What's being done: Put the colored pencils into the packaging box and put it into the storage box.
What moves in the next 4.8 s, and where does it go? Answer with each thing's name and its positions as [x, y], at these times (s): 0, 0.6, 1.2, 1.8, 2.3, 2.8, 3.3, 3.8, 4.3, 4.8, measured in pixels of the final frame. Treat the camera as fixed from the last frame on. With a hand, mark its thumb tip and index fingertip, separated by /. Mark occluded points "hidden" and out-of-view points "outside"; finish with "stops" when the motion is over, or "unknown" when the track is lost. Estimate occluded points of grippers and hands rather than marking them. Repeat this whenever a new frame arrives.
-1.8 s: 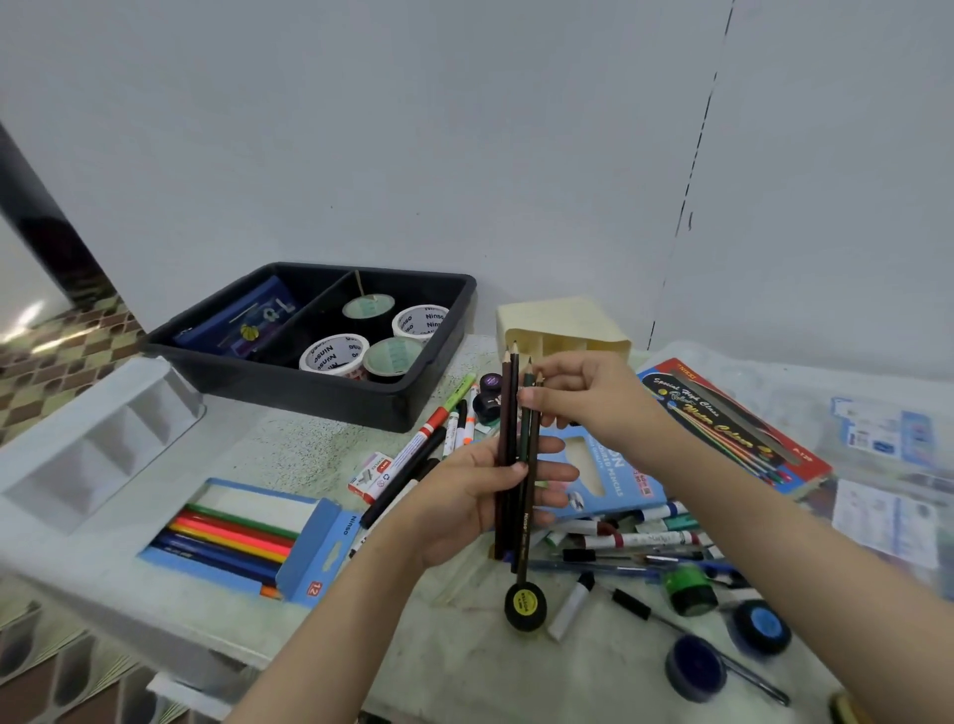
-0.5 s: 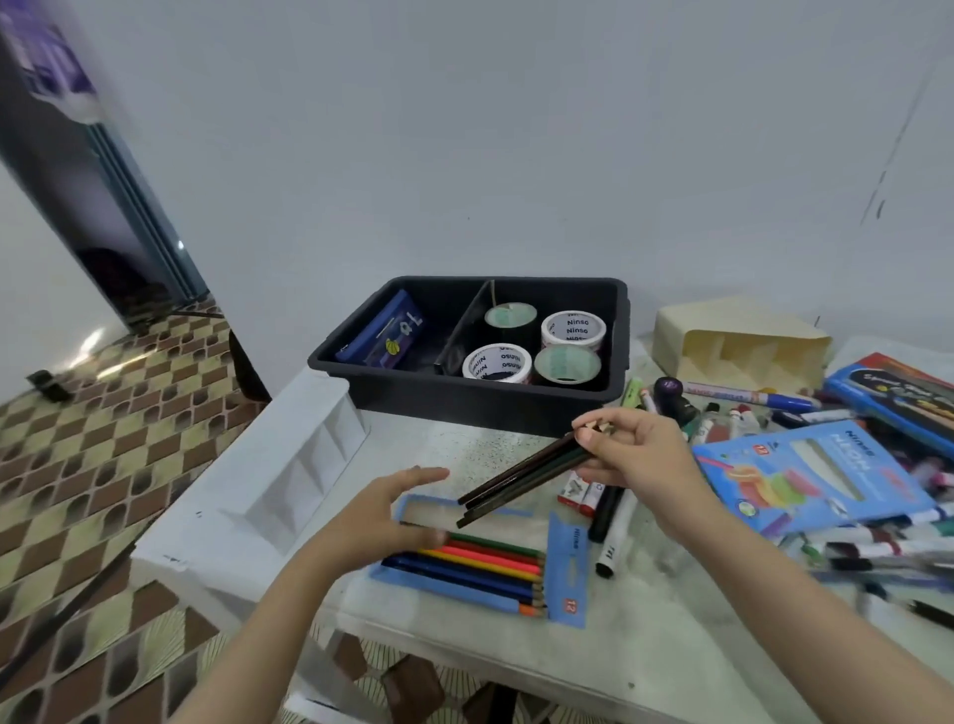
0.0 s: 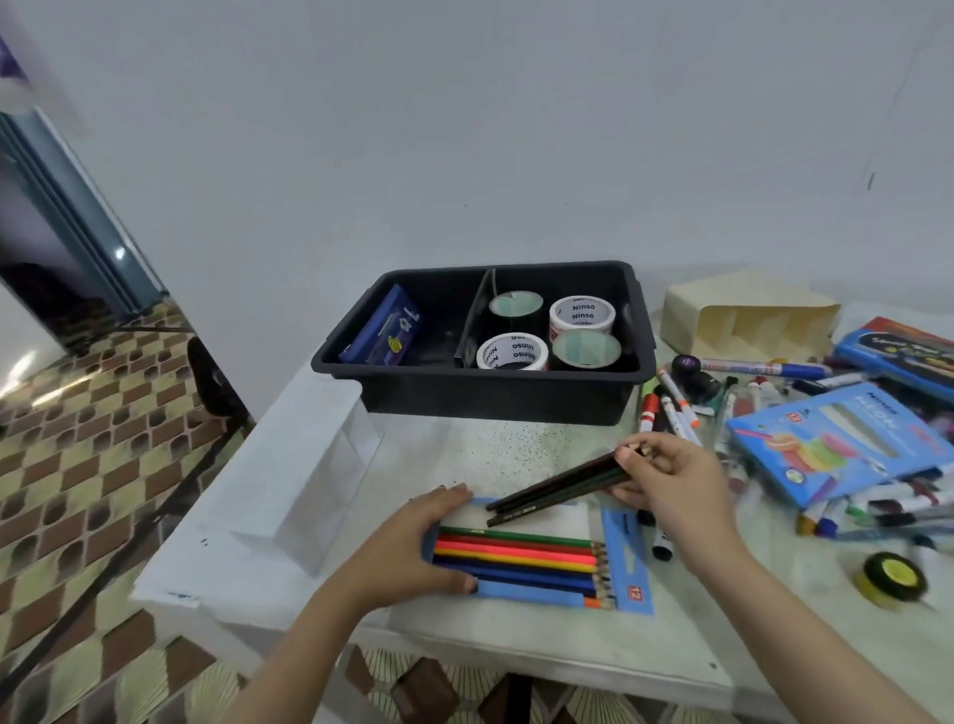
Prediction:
bunch of dark colored pencils: [563, 484] [532, 500] [519, 519] [523, 520] [525, 519] [536, 511] [536, 511] [536, 511] hidden hidden
blue inner tray of colored pencils: [529, 558] [515, 558] [513, 556] [516, 556] [517, 555] [524, 550] [542, 553] [534, 585] stops
blue neon colored pencil box: [835, 440] [835, 440] [835, 440] [835, 440] [835, 440] [835, 440] [834, 430] [703, 416] [545, 481] [504, 524]
left hand: [478, 582]/[475, 483] [478, 586]/[477, 485] [473, 586]/[475, 490] [469, 584]/[475, 490] [472, 586]/[482, 498] [478, 576]/[482, 489] [510, 555]/[512, 474] [556, 502]/[557, 448] [483, 497]/[487, 475] [485, 611]/[493, 498]
right hand: [622, 452]/[615, 449] [562, 523]/[573, 466] [600, 542]/[580, 480] [573, 553]/[576, 541] [572, 536]/[606, 532] [680, 482]/[685, 433] [768, 482]/[816, 427] [662, 505]/[687, 417] [616, 460]/[615, 431] [571, 509]/[554, 485]

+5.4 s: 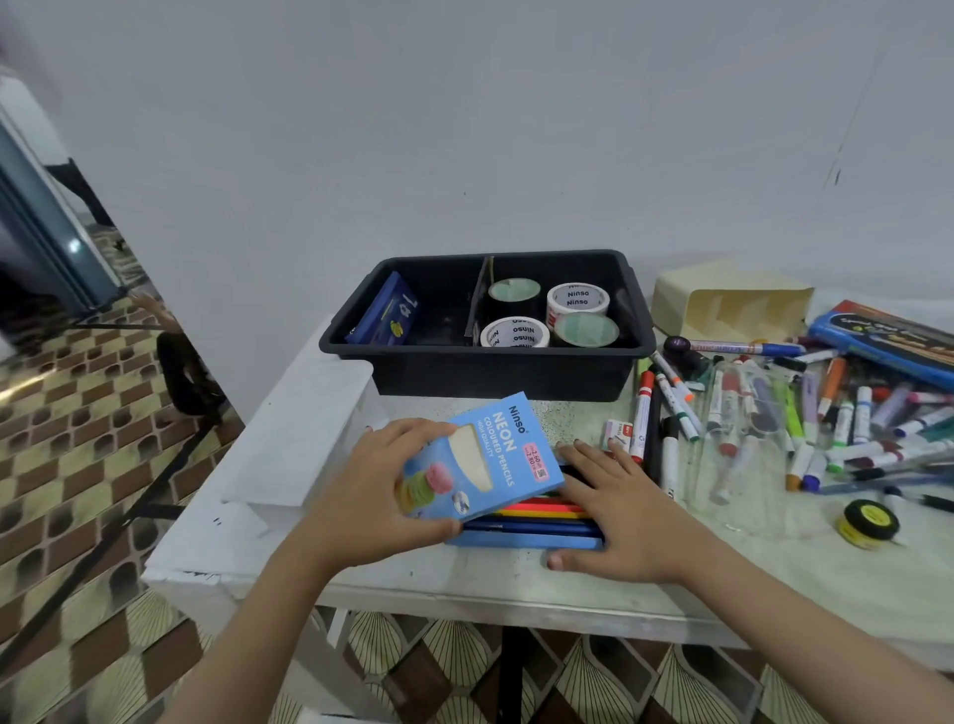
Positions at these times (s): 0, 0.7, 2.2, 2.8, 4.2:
bunch of dark colored pencils: hidden [571, 505] [639, 483] [613, 510] [598, 512]
blue inner tray of colored pencils: [540, 515] [571, 538] [654, 519] [630, 544] [599, 545]
blue neon colored pencil box: [462, 467] [462, 464] [488, 505] [471, 527] [464, 527]
left hand: [461, 525]/[457, 430] [463, 519]/[456, 432] [468, 560]/[482, 461] [446, 575]/[474, 484] [486, 589]/[500, 484]
right hand: [546, 552]/[534, 466] [572, 588]/[560, 503] [661, 566]/[636, 486] [642, 598]/[616, 520] [667, 554]/[640, 486]

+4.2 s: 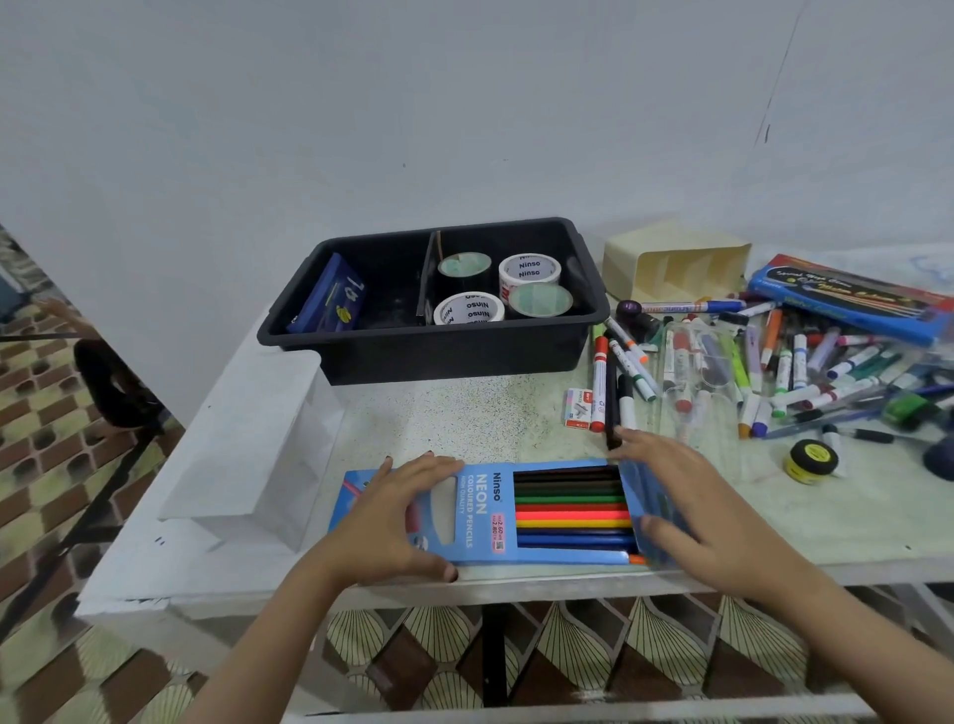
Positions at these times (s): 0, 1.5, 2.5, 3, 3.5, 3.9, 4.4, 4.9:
blue inner tray of colored pencils: [571, 515] [547, 523] [544, 520] [550, 519] [548, 515] hidden hidden hidden
blue neon colored pencil box: [432, 514] [451, 521] [446, 520] [450, 517] [453, 518] [478, 481] [562, 461] [524, 368]
left hand: [461, 572]/[467, 465] [482, 574]/[491, 473] [483, 568]/[487, 469] [483, 568]/[486, 467] [486, 573]/[486, 468] [526, 520]/[496, 445] [559, 436]/[557, 404] [479, 379]/[494, 354]
right hand: [636, 514]/[605, 451] [568, 572]/[549, 497] [541, 568]/[530, 459] [532, 564]/[525, 451] [534, 559]/[519, 455] [549, 493]/[545, 442] [612, 419]/[590, 400] [570, 385]/[556, 349]

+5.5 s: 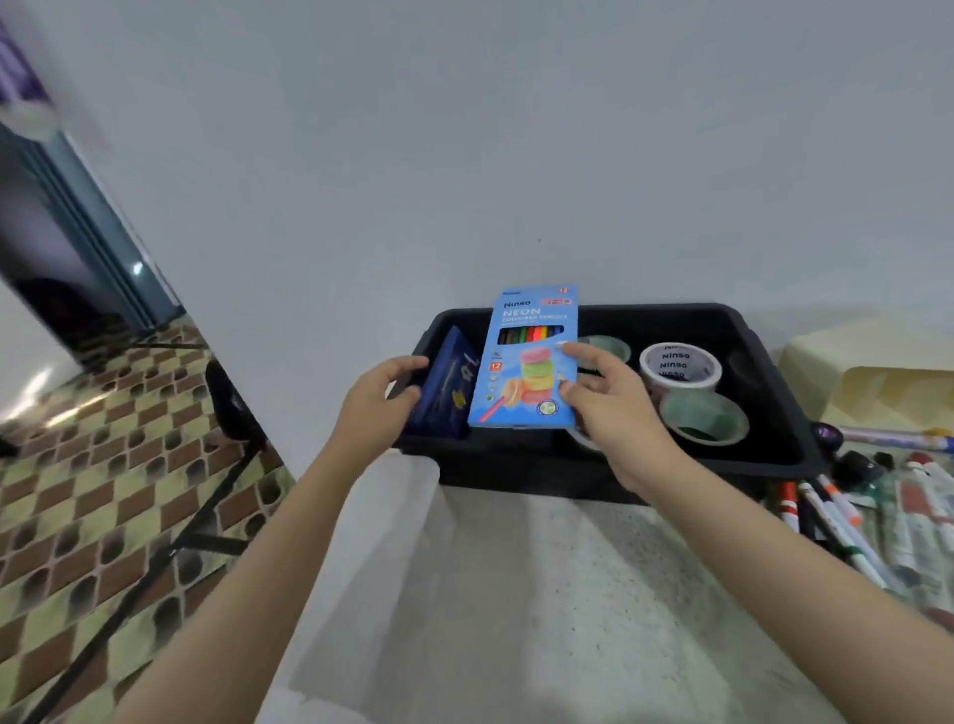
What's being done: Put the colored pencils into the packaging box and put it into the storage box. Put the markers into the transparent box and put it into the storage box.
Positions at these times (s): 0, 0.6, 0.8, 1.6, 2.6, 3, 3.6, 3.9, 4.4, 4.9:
blue neon colored pencil box: [526, 360] [488, 385] [483, 397] [490, 407] [492, 406] [500, 403] stops
left hand: [410, 383]/[426, 356] [407, 398]/[410, 359] [407, 398]/[409, 360] [405, 399]/[410, 361] [405, 398]/[410, 360] [408, 400]/[413, 359] [646, 418]/[665, 386] [787, 477]/[799, 450] outside outside
right hand: [561, 380]/[560, 346] [502, 391]/[513, 364] [495, 413]/[505, 393] [498, 431]/[510, 422] [503, 421]/[504, 395] [490, 390]/[488, 359] [788, 494]/[766, 459] outside outside outside

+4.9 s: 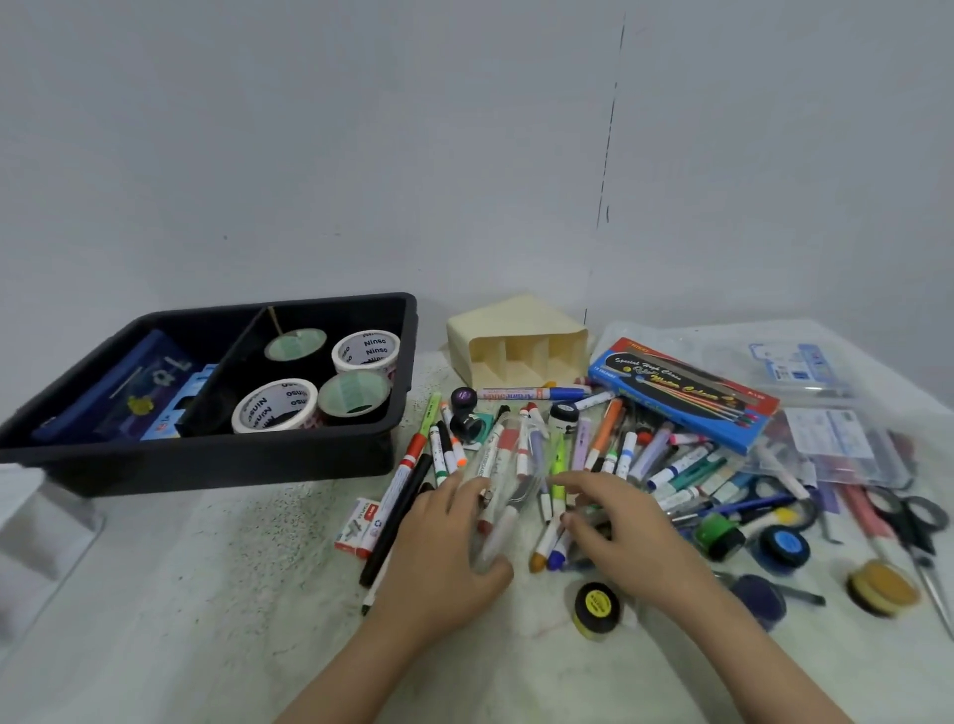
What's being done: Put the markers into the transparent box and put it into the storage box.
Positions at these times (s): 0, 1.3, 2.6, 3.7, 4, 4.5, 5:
transparent hinged plastic box: [815, 400] [800, 374] [483, 518] [424, 717] [434, 679] [444, 637] [445, 634]
left hand: [511, 546]/[489, 461] [544, 473]/[545, 425] [373, 529]/[362, 461] outside/[297, 661] outside/[318, 634] outside/[333, 605] outside/[333, 590]
right hand: [564, 507]/[541, 473] [839, 402]/[848, 346] [556, 613]/[515, 634] outside/[495, 669] outside/[515, 636] [493, 701]/[523, 612] outside/[525, 609]

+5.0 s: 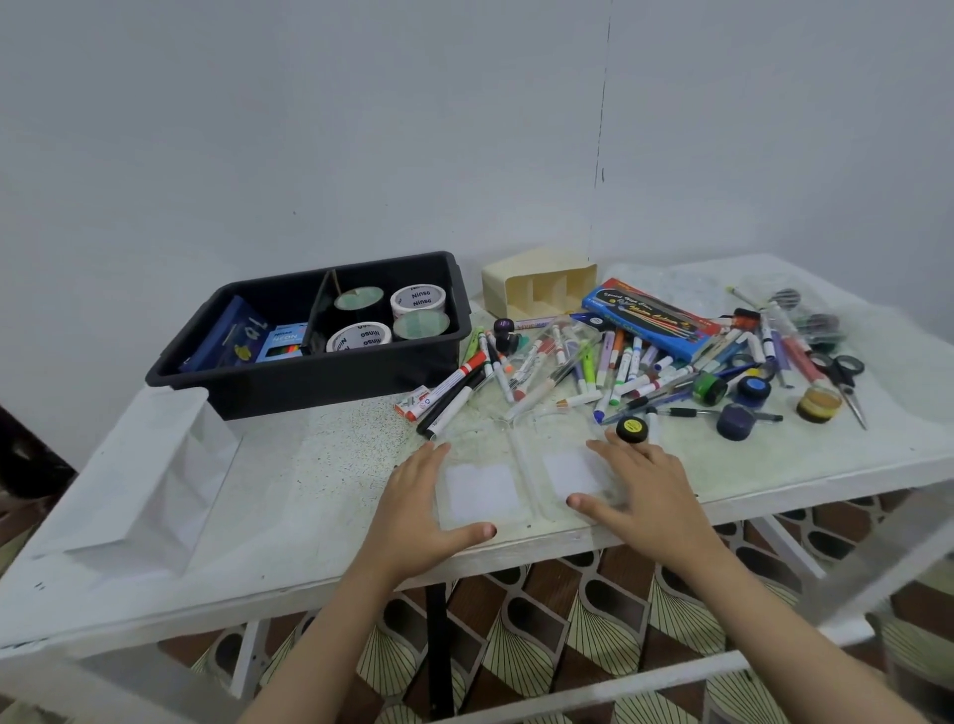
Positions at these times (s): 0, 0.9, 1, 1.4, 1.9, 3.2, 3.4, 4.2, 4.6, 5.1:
white marker with green bands: hidden hidden hidden hidden [611, 347] [567, 437] [567, 438] [586, 463] [592, 465] [597, 466]
white marker with dark red bands: [650, 391] [650, 391] [650, 391] [647, 394] [653, 369] [599, 472] stops
left hand: [494, 525]/[449, 436] [599, 370]/[605, 363] [602, 358]/[612, 359] [626, 361]/[613, 366] [612, 342]/[612, 340] [571, 432]/[558, 394] [570, 432]/[558, 393] [598, 442]/[576, 411] [599, 474]/[586, 415] [610, 479]/[590, 418]
right hand: [573, 492]/[583, 434] [689, 367]/[676, 364] [686, 374]/[681, 374] [678, 363]/[660, 357] [673, 359]/[670, 352] [598, 464]/[582, 410] [619, 464]/[585, 409] [616, 477]/[582, 419] stops

